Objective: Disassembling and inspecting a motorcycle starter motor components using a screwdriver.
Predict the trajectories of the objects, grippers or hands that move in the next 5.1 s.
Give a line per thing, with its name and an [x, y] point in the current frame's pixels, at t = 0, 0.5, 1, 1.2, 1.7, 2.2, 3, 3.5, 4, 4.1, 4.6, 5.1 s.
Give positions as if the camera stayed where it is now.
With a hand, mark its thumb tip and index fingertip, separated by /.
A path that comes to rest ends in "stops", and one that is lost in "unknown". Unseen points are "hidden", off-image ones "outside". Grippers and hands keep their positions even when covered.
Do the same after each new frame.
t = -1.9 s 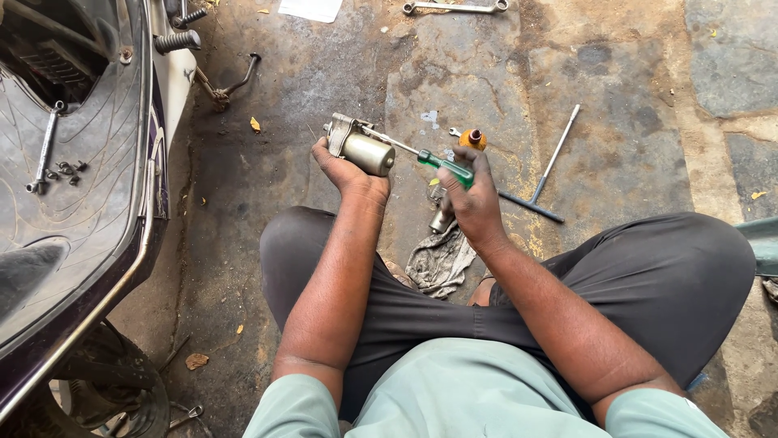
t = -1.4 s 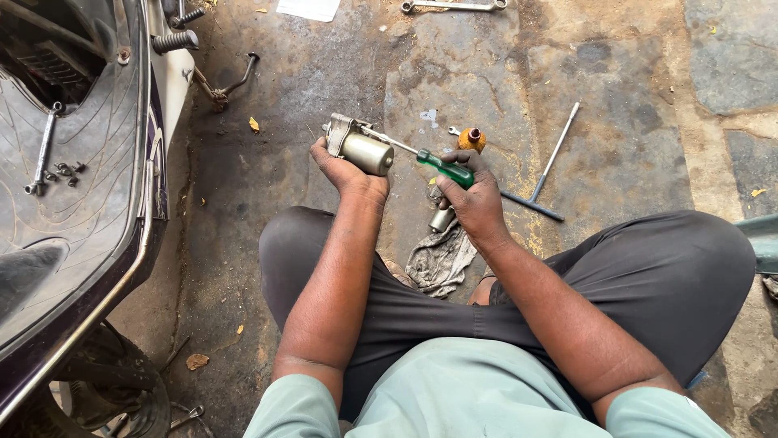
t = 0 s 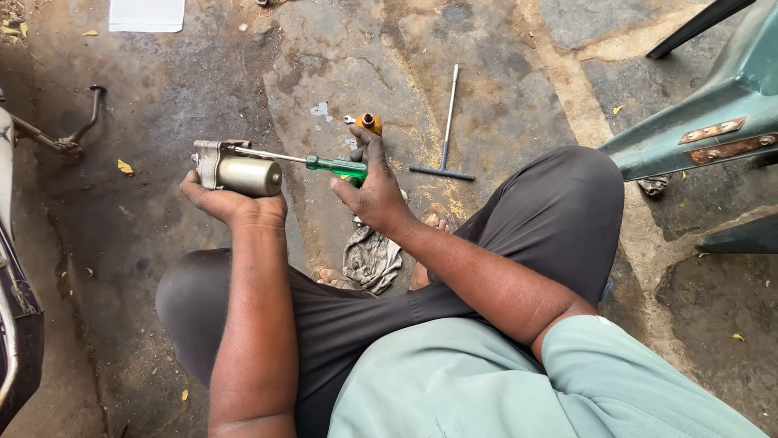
green-handled screwdriver: [314, 162] [318, 158] [316, 156] [316, 155] [318, 153] [317, 176] [361, 143] [362, 142] [342, 148] [354, 169] [354, 169] [342, 179]
starter motor gear housing with armature: [210, 164] [214, 153] [213, 155] [213, 153] [216, 155] [216, 151] [319, 138] [307, 137] [286, 132] [278, 127] [318, 141] [222, 151]
cylindrical metal motor casing: [250, 176] [255, 168] [253, 169] [254, 168] [256, 170] [256, 172] [323, 190] [315, 187] [303, 180] [299, 173] [335, 176] [260, 155]
small metal screw: [235, 148] [226, 149] [222, 152] [219, 152] [221, 152] [226, 150] [282, 161] [317, 169] [331, 168] [333, 168] [330, 179] [327, 187]
left hand: [193, 173]/[216, 147] [190, 164]/[213, 143] [191, 165]/[220, 143] [190, 162]/[219, 142] [193, 162]/[221, 142] [192, 159]/[220, 144] [302, 143]/[304, 127] [287, 140]/[292, 132] [263, 136]/[285, 127] [261, 134]/[272, 129] [321, 140]/[309, 145] [199, 145]/[214, 139]
right hand: [329, 175]/[358, 133] [344, 162]/[345, 150] [339, 155]/[355, 132] [335, 159]/[356, 129] [337, 163]/[353, 129] [337, 178]/[329, 165] [343, 163]/[344, 170] [335, 164]/[338, 161] [335, 176]/[340, 172] [342, 170]/[337, 166] [328, 172]/[345, 165] [337, 194]/[345, 184]

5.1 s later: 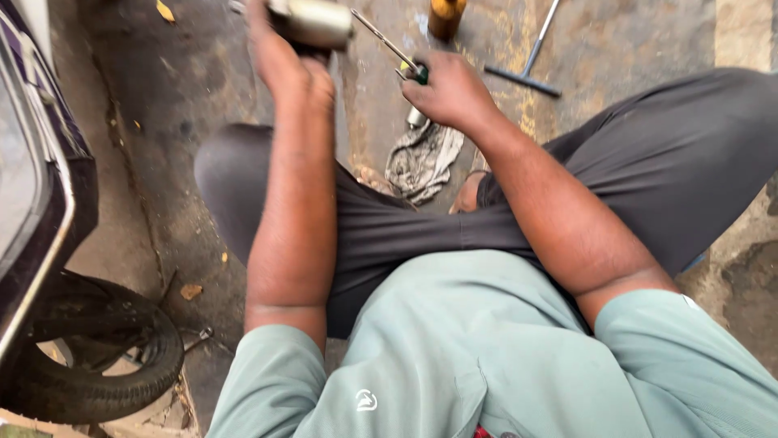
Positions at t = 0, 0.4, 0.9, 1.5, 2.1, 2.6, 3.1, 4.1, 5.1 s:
green-handled screwdriver: [415, 68] [442, 47] [457, 104] [394, 81] [395, 82] [392, 82] [381, 90] [378, 78] [378, 64]
starter motor gear housing with armature: [280, 12] [326, 39] [313, 39] [297, 40] [305, 40] [288, 4] outside [271, 13] [269, 15]
cylindrical metal motor casing: [322, 23] [356, 39] hidden hidden [338, 36] [337, 23] [340, 33] [313, 29] [310, 29]
small metal screw: [400, 74] [373, 112] stops
left hand: outside [287, 11]/[302, 12] unknown
right hand: [406, 87]/[417, 76] [404, 46]/[407, 52] [439, 30]/[437, 60] [390, 90]/[387, 68] [391, 89]/[388, 69] [387, 95]/[384, 67] [377, 105]/[368, 77] [392, 70]/[385, 74] [393, 58]/[406, 33]

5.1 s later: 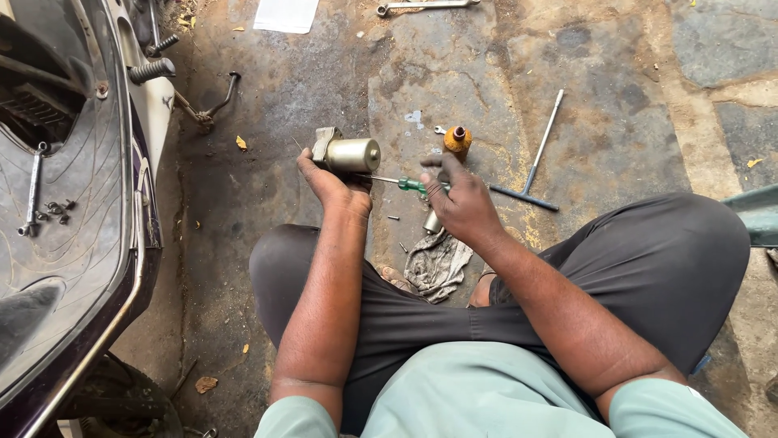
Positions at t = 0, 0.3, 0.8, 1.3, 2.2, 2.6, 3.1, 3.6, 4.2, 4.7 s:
green-handled screwdriver: [406, 184] [407, 179] [406, 178] [408, 178] [413, 181] [413, 182] [416, 180] [404, 171] [473, 159] [442, 179]
starter motor gear housing with armature: [325, 146] [324, 146] [322, 146] [324, 146] [324, 153] [322, 154] [322, 150] [313, 148] [339, 153] [386, 146]
cylindrical metal motor casing: [354, 156] [354, 156] [352, 156] [354, 156] [353, 161] [352, 163] [351, 161] [348, 149] [369, 150] [422, 153]
left hand: [307, 152]/[331, 141] [305, 152]/[331, 141] [305, 154]/[330, 140] [305, 152]/[331, 140] [306, 161]/[334, 140] [307, 157]/[333, 138] [306, 158]/[332, 138] [297, 142]/[322, 133] [298, 145]/[345, 135] [366, 142]/[417, 143]
right hand: [418, 180]/[428, 163] [424, 183]/[427, 156] [421, 179]/[436, 148] [430, 176]/[448, 141] [431, 184]/[450, 135] [425, 189]/[460, 137] [424, 186]/[439, 140] [422, 171]/[441, 144] [480, 136]/[476, 132] [415, 175]/[428, 162]

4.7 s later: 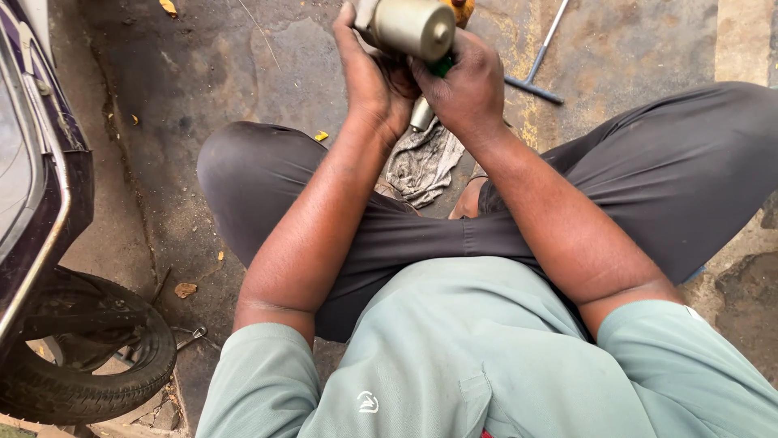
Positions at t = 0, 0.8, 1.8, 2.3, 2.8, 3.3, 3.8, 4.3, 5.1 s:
green-handled screwdriver: [442, 63] [418, 79] [435, 67] [420, 79] [423, 85] [428, 127] [435, 157] [408, 46] hidden
starter motor gear housing with armature: [367, 17] hidden [401, 34] [378, 41] [335, 34] [307, 42] [322, 28] [346, 17] [386, 31]
cylindrical metal motor casing: [416, 27] hidden [415, 75] [395, 79] [396, 91] [416, 132] [448, 178] [446, 186] [446, 186]
right hand: [408, 58]/[424, 39] [408, 97]/[418, 68] [398, 95]/[419, 51] [387, 104]/[405, 60] [392, 120]/[413, 84] [418, 158]/[430, 134] [440, 169]/[438, 157] [365, 59]/outside unknown

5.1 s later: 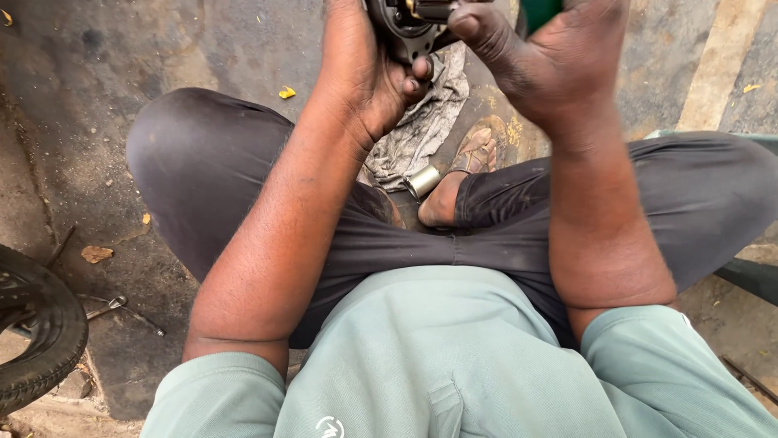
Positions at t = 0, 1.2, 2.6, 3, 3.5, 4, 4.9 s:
green-handled screwdriver: hidden [513, 18] [456, 65] [449, 58] [444, 58] [419, 70] [415, 55]
starter motor gear housing with armature: [411, 17] [406, 19] [392, 8] [390, 7] [379, 4] outside outside
left hand: outside/[415, 6] outside/[398, 5] outside outside outside/[360, 1] outside outside

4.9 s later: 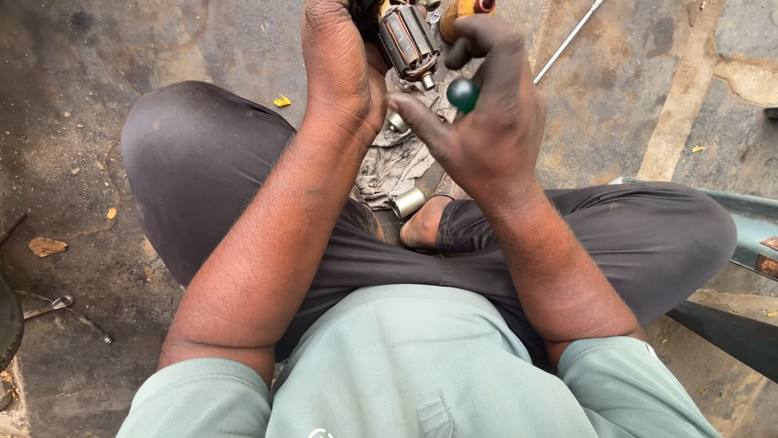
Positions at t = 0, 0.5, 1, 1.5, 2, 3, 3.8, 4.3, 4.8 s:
green-handled screwdriver: [463, 96] [460, 97] [564, 44] [660, 109] [600, 71] hidden hidden [567, 127] [572, 77]
starter motor gear housing with armature: [391, 15] [392, 11] [381, 9] [451, 47] [486, 96] [492, 85] [489, 94] [494, 94] [429, 29]
left hand: outside outside outside outside/[461, 6] [472, 22]/[512, 102] outside/[512, 101] [453, 8]/[507, 116] [462, 16]/[506, 114] outside
right hand: [394, 104]/[451, 41] [390, 91]/[437, 41] [528, 40]/[532, 24] [764, 21]/[733, 25] [558, 74]/[543, 73] [580, 52]/[542, 75] [585, 64]/[545, 82] [574, 32]/[545, 85] [525, 51]/[546, 11]

